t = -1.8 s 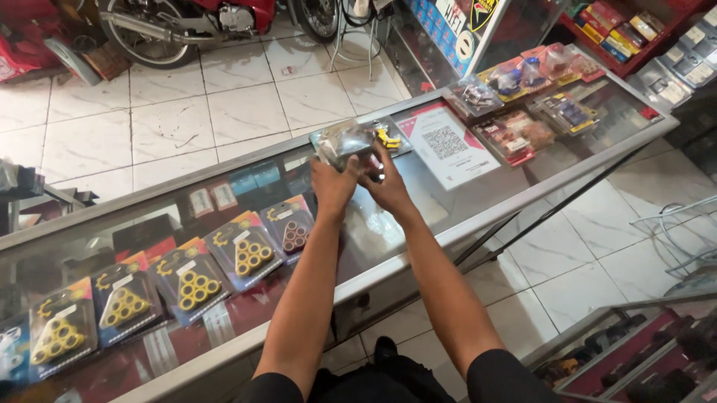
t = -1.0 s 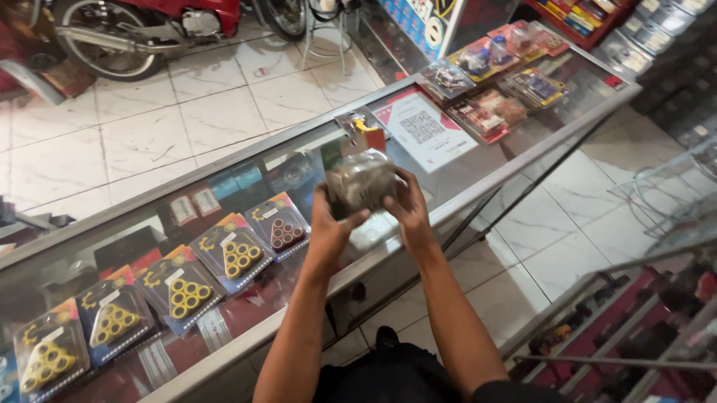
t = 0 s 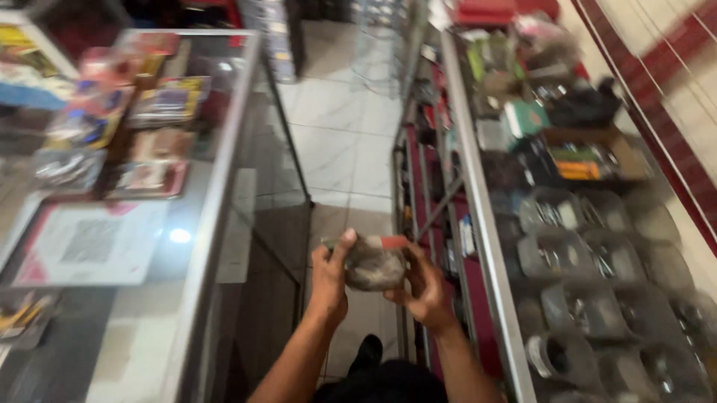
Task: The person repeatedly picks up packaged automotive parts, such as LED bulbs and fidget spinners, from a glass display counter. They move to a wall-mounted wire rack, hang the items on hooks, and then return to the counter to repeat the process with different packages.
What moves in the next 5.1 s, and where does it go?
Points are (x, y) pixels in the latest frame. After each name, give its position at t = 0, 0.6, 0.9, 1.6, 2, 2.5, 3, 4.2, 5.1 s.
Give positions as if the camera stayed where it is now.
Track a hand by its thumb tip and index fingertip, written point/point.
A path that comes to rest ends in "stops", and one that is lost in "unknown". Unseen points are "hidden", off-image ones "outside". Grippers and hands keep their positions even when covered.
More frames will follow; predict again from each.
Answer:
clear HP parts bag with green, white and red header: (372, 262) (533, 212) (603, 201) outside outside outside outside hidden hidden
left hand: (349, 234)/(353, 244) (530, 202)/(526, 158) (592, 193)/(611, 128) outside outside outside outside (283, 175)/(275, 162) (152, 349)/(102, 351)
right hand: (384, 292)/(396, 241) (551, 224)/(589, 212) (611, 202)/(681, 195) outside outside outside outside (352, 211)/(349, 198) (123, 307)/(107, 286)

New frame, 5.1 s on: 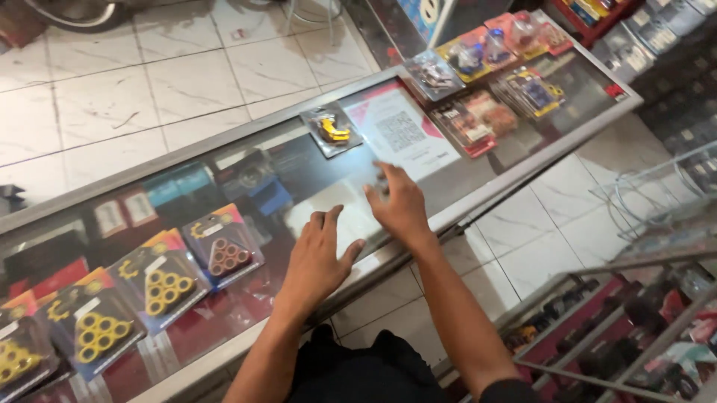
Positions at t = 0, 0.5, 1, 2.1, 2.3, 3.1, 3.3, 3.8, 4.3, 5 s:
black blister card with yellow hook: (332, 129) (343, 138) (361, 191) (521, 274) (572, 311) outside outside outside outside outside
left hand: (360, 242)/(338, 205) (343, 201)/(329, 189) (351, 200)/(326, 193) (497, 274)/(497, 274) (546, 306)/(544, 307) outside outside outside outside outside
right hand: (366, 188)/(374, 164) (340, 168)/(342, 136) (368, 204)/(366, 194) (542, 289)/(534, 275) (599, 332)/(591, 321) outside outside outside outside outside

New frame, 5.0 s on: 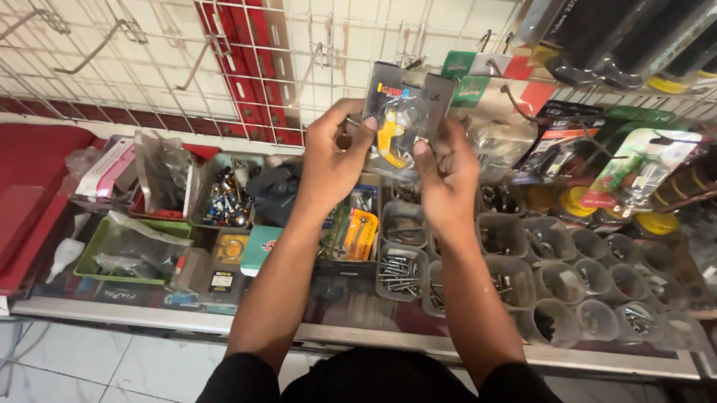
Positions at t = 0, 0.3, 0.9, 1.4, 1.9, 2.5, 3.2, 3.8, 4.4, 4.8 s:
black blister card with yellow hook: (403, 121) (411, 131) (414, 167) (411, 168) (406, 162) (409, 118) (415, 81) (419, 78) (376, 103) hidden
left hand: (375, 120)/(377, 110) (386, 116)/(382, 93) (410, 129)/(403, 112) (395, 125)/(393, 118) (393, 120)/(393, 114) (400, 64)/(402, 60) (404, 44)/(404, 23) (399, 72)/(413, 46) (327, 271)/(319, 257) outside
right hand: (419, 143)/(430, 110) (429, 160)/(441, 119) (435, 182)/(440, 148) (444, 194)/(459, 149) (413, 206)/(434, 167) (420, 166)/(429, 130) (391, 165)/(395, 121) (381, 164)/(387, 115) (358, 267)/(356, 236) outside/(319, 391)

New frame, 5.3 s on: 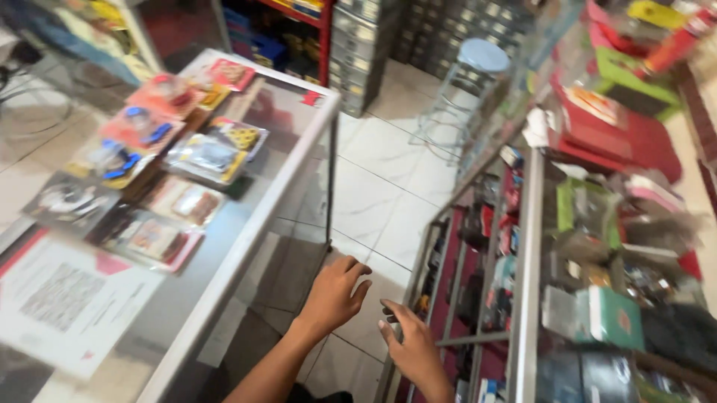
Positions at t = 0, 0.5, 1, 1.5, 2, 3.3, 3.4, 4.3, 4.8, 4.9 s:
black blister card with silver hook: (69, 204) (69, 204) (69, 204) (69, 204) (41, 253) (272, 310) (288, 313) (472, 276) (599, 332) (635, 357)
left hand: (367, 283)/(366, 273) (246, 359)/(242, 342) outside/(48, 399) outside outside (211, 371)/(220, 361) (227, 368)/(237, 358) (469, 274)/(472, 272) (605, 314)/(607, 322) (643, 336)/(644, 342)
right hand: (381, 323)/(383, 298) (279, 377)/(280, 352) (165, 385)/(158, 368) (42, 333)/(24, 315) (10, 326)/outside (247, 318)/(247, 302) (269, 323)/(269, 307) (508, 303)/(506, 294) (662, 367)/(658, 357) (693, 388)/(686, 382)

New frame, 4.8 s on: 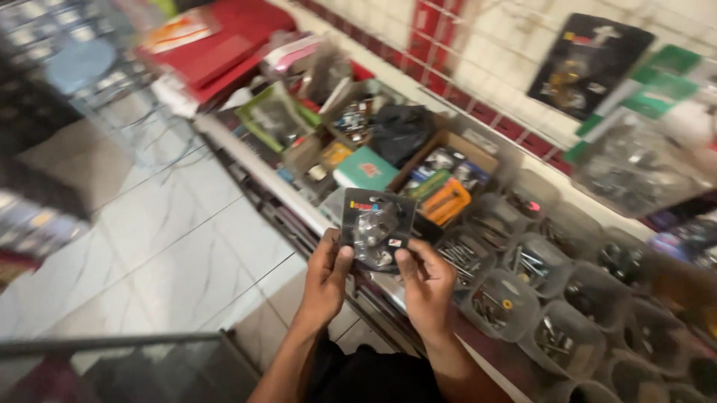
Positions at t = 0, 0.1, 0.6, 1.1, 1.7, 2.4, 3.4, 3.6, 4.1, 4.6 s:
black blister card with silver hook: (375, 229) (406, 210) (500, 131) (457, 49) (462, 38) (509, 15) (475, 42) (470, 52) (542, 123) (535, 167)
left hand: (350, 246)/(359, 245) (379, 232)/(385, 232) (462, 128)/(468, 116) (438, 26)/(443, 30) (447, 17)/(450, 22) (496, 10)/outside outside outside outside (612, 73)/(629, 6)
right hand: (401, 251)/(397, 237) (427, 232)/(424, 223) (510, 177)/(517, 170) (476, 93)/(480, 83) (478, 85)/(483, 76) (523, 53)/(524, 49) (499, 90)/(502, 79) (491, 94)/(494, 83) (550, 163)/(556, 152) (542, 204)/(547, 196)

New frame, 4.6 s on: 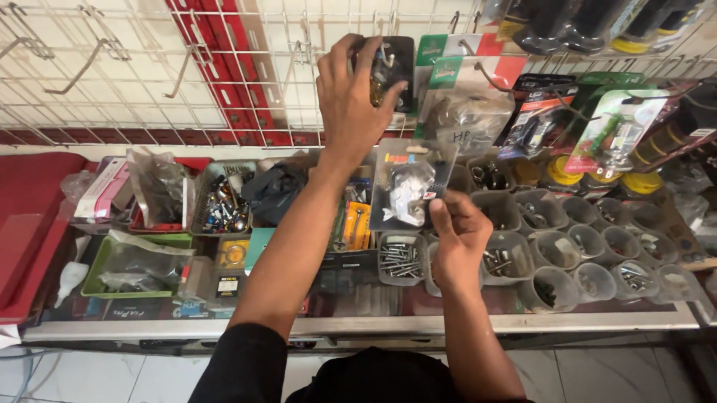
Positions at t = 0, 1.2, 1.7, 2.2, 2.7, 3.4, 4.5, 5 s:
black blister card with silver hook: (410, 185) (288, 158) (282, 98) (295, 68) (293, 68) (270, 82) hidden hidden
left hand: (401, 85)/(377, 39) (257, 140)/(260, 144) (257, 77)/(246, 67) (291, 47)/(284, 38) (288, 51)/(282, 41) (283, 125)/(231, 84) outside outside
right hand: (434, 203)/(431, 193) (331, 173)/(325, 162) (311, 116)/(309, 113) (322, 112)/(332, 86) (349, 96)/(355, 55) (347, 124)/(342, 81) outside outside

